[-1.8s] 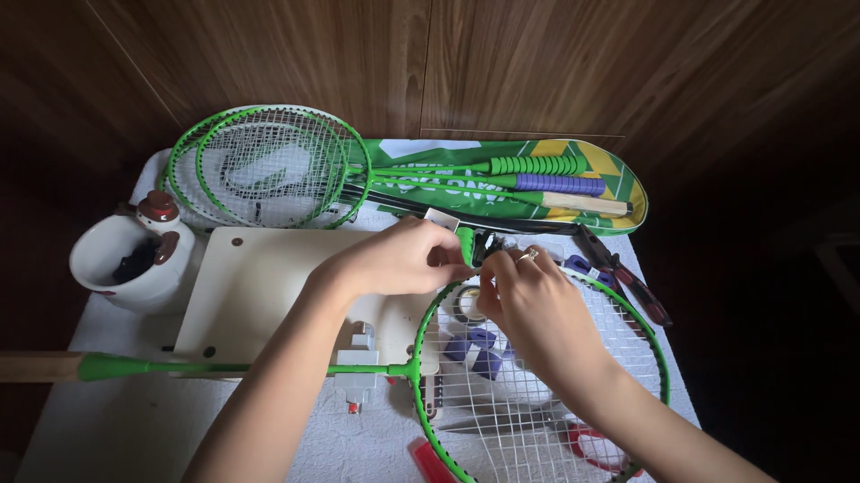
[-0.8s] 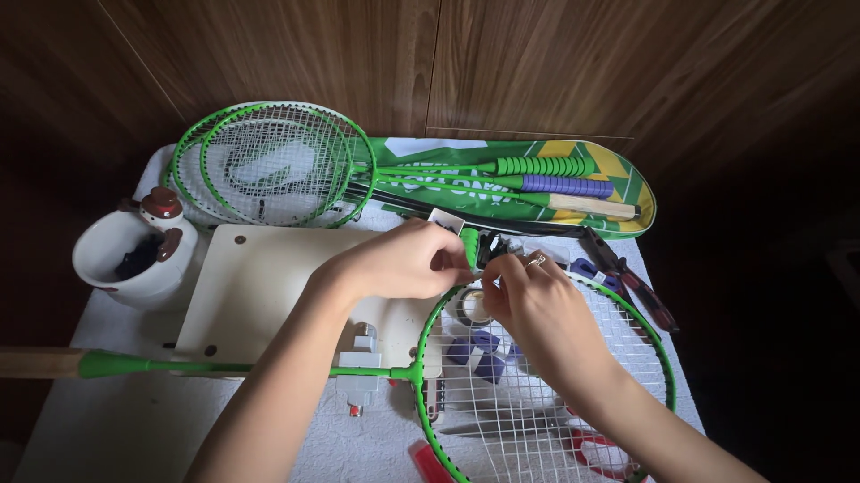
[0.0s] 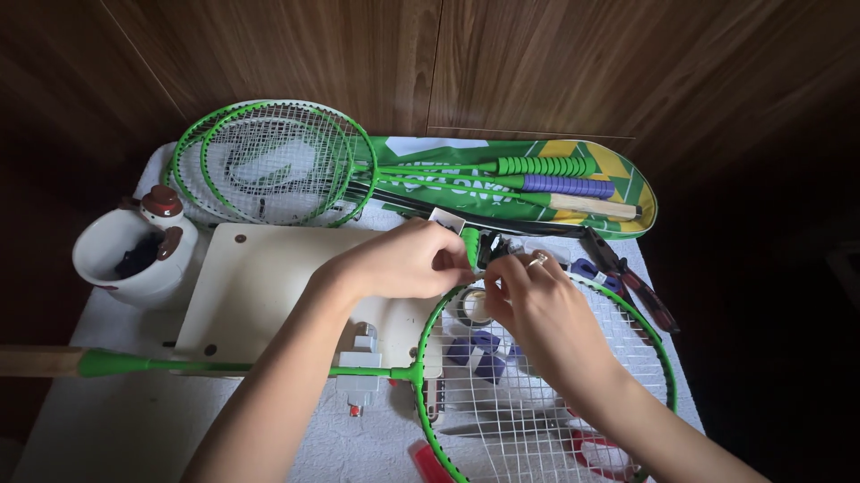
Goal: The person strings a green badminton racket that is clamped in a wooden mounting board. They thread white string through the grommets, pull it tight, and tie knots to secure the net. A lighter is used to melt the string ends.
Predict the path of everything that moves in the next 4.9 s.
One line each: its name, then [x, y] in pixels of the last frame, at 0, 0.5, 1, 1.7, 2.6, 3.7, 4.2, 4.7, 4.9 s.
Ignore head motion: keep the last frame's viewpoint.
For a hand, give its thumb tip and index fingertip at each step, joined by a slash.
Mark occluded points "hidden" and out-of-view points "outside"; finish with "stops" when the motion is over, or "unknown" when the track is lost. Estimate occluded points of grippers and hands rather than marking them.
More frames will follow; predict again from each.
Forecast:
white racket string: [480, 276] [479, 276] [468, 279] [474, 284] [465, 296] stops
left hand: [466, 281]/[458, 281] [466, 283]/[463, 281] [466, 273]/[466, 272] [449, 277]/[448, 273] [446, 294]/[446, 288] [445, 291]/[440, 290] stops
right hand: [488, 303]/[499, 282] [490, 301]/[499, 283] [581, 370]/[605, 323] [494, 294]/[495, 283] [477, 310]/[486, 302] [481, 306]/[486, 299] [479, 307]/[485, 295] [477, 307]/[483, 295] [484, 307]/[488, 292]

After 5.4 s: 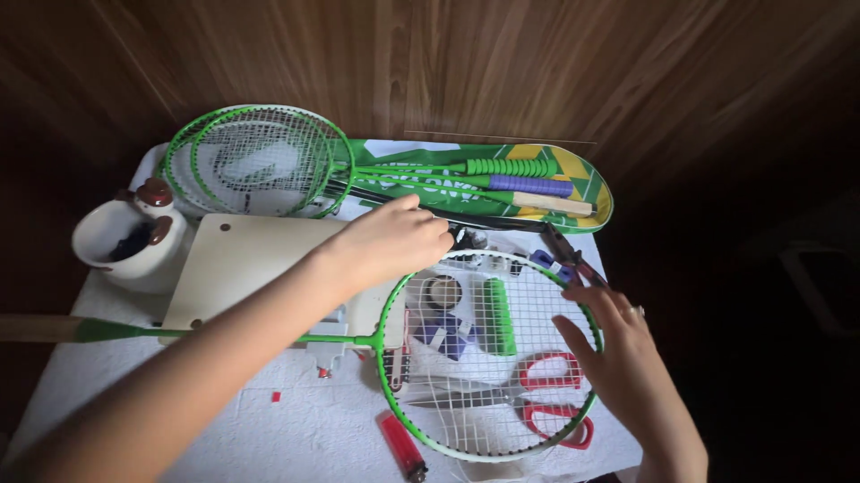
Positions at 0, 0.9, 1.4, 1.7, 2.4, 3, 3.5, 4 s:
white racket string: [449, 247] [420, 250] [422, 251] [461, 203] [455, 210] [424, 249] [455, 188] hidden
left hand: [422, 246]/[430, 247] [384, 225]/[383, 216] [399, 296]/[398, 283] [396, 299]/[394, 288] [399, 299]/[399, 289] [397, 297]/[397, 287] [401, 291]/[398, 279] [398, 292]/[398, 279]
right hand: [557, 323]/[573, 295] [560, 313]/[568, 280] [422, 259]/[424, 260] [507, 121]/[500, 122] [500, 178]/[514, 170] [444, 232]/[444, 231] [485, 169]/[462, 132] unknown

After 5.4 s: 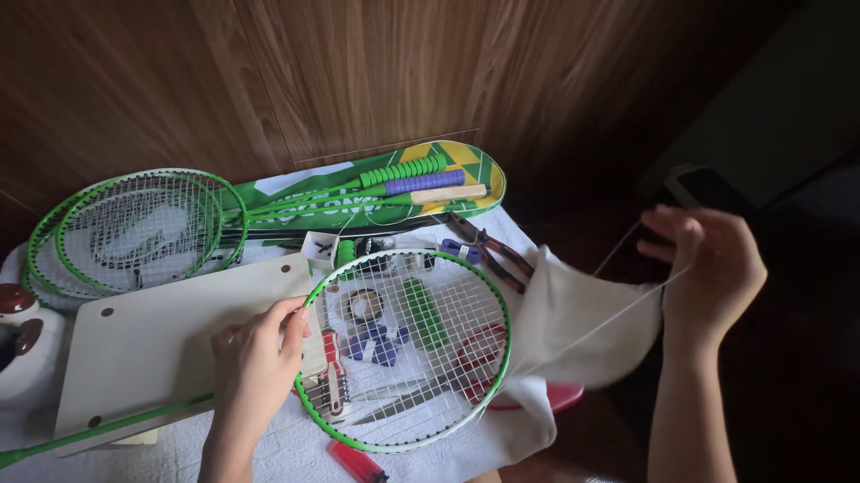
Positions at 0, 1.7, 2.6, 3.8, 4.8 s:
white racket string: [645, 293] [344, 242] [321, 143] [349, 236] [331, 246]
left hand: [303, 318]/[303, 304] [348, 457]/[352, 413] [339, 266]/[324, 258] [354, 253]/[363, 219] [330, 251]/[338, 219]
right hand: [688, 210]/[678, 214] [353, 240]/[349, 229] [357, 107]/[356, 106] [432, 259]/[416, 242] [436, 259]/[416, 241]

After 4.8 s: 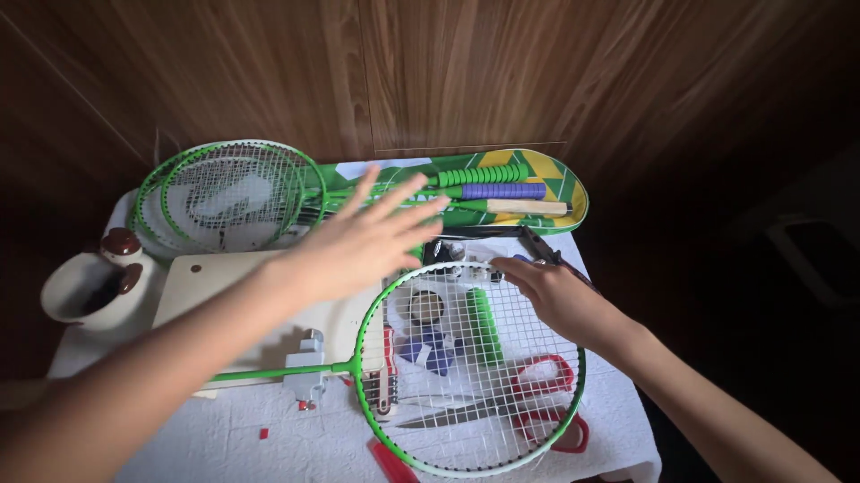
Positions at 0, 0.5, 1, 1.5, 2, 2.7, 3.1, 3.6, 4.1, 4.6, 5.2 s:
white racket string: [410, 255] [412, 253] [400, 239] [395, 258] [394, 257] [395, 258] [394, 258] [389, 230] [393, 228] [457, 128] [447, 207]
left hand: [409, 260]/[421, 229] [395, 228]/[401, 255] [389, 220]/[380, 251] [395, 217]/[393, 247] [392, 217]/[391, 248] [392, 219]/[390, 249] [392, 220]/[390, 250] [391, 235]/[384, 224] [175, 178]/[162, 190] [391, 193]/[342, 232] [421, 218]/[420, 228]
right hand: [511, 285]/[492, 261] [507, 280]/[494, 259] [506, 275]/[500, 261] [474, 371]/[413, 378] [476, 376]/[414, 378] [453, 320]/[408, 312] [455, 323]/[411, 309] [393, 273]/[386, 214] [484, 210]/[479, 191] [550, 139]/[542, 150] [567, 161]/[578, 83]

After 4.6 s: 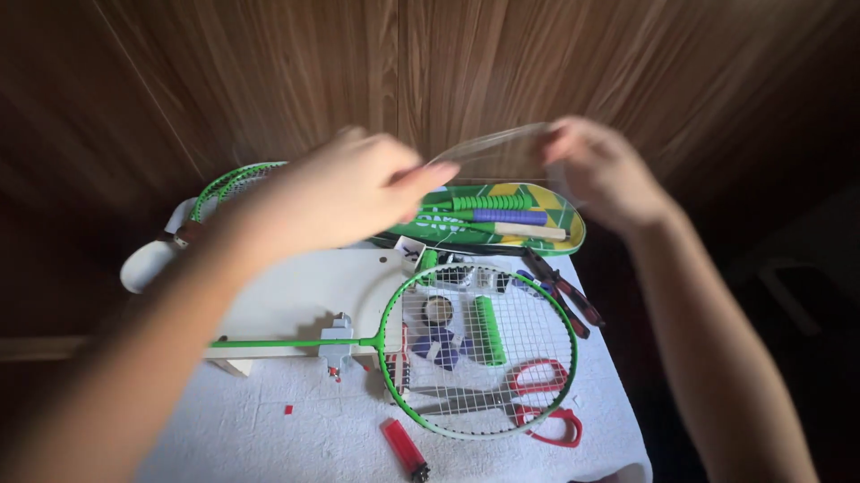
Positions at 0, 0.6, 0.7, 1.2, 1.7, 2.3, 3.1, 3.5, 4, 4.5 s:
white racket string: [490, 138] [479, 199] [496, 212] [585, 188] [443, 221] [444, 228] [424, 237] [425, 243] [423, 247] [424, 254]
left hand: [447, 174]/[405, 205] [459, 206]/[456, 216] [481, 215]/[476, 219] [367, 225]/[366, 240] [431, 231]/[428, 253] [429, 255]/[431, 276] [414, 259]/[410, 261] [419, 271]/[423, 267] stops
right hand: [561, 153]/[554, 162] [574, 168]/[582, 109] [506, 209]/[500, 146] [661, 169]/[659, 176] [475, 216]/[454, 205] [465, 211]/[447, 203] [441, 240]/[434, 233] [436, 246]/[429, 241] [435, 253]/[426, 249] [432, 256]/[429, 261]

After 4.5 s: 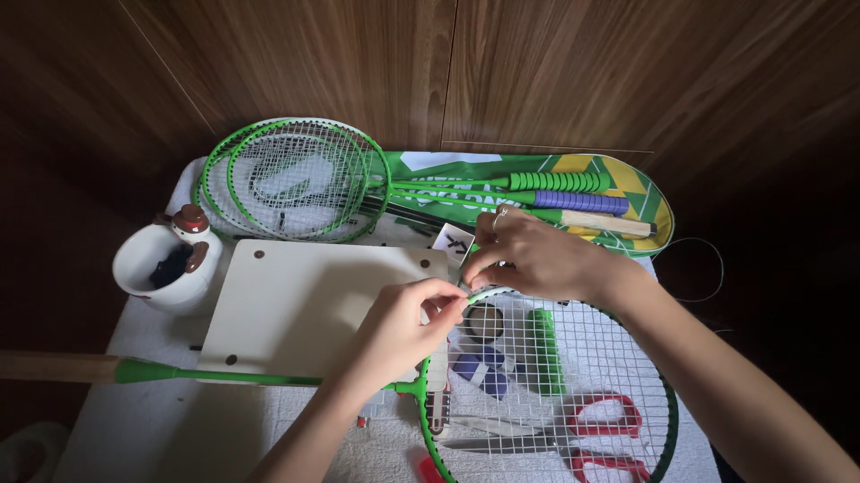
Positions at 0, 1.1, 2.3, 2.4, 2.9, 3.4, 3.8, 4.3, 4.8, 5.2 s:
white racket string: [464, 282] [462, 278] [468, 281] [469, 280] [469, 279] [466, 281] [461, 301] [466, 325] [471, 331] [460, 320]
left hand: [460, 308]/[462, 296] [457, 295]/[455, 295] [469, 302]/[460, 290] [468, 301]/[462, 294] [470, 292]/[469, 304] [466, 291]/[467, 313] [459, 297]/[470, 310] [445, 297]/[453, 296] [399, 475]/[398, 467] [408, 382]/[467, 365]
right hand: [474, 287]/[469, 288] [473, 288]/[470, 292] [475, 273]/[474, 275] [474, 272]/[472, 274] [473, 274]/[467, 274] [467, 281]/[469, 283] [470, 309]/[462, 299] [471, 334]/[460, 314] [473, 339]/[454, 307] [466, 328]/[449, 305]

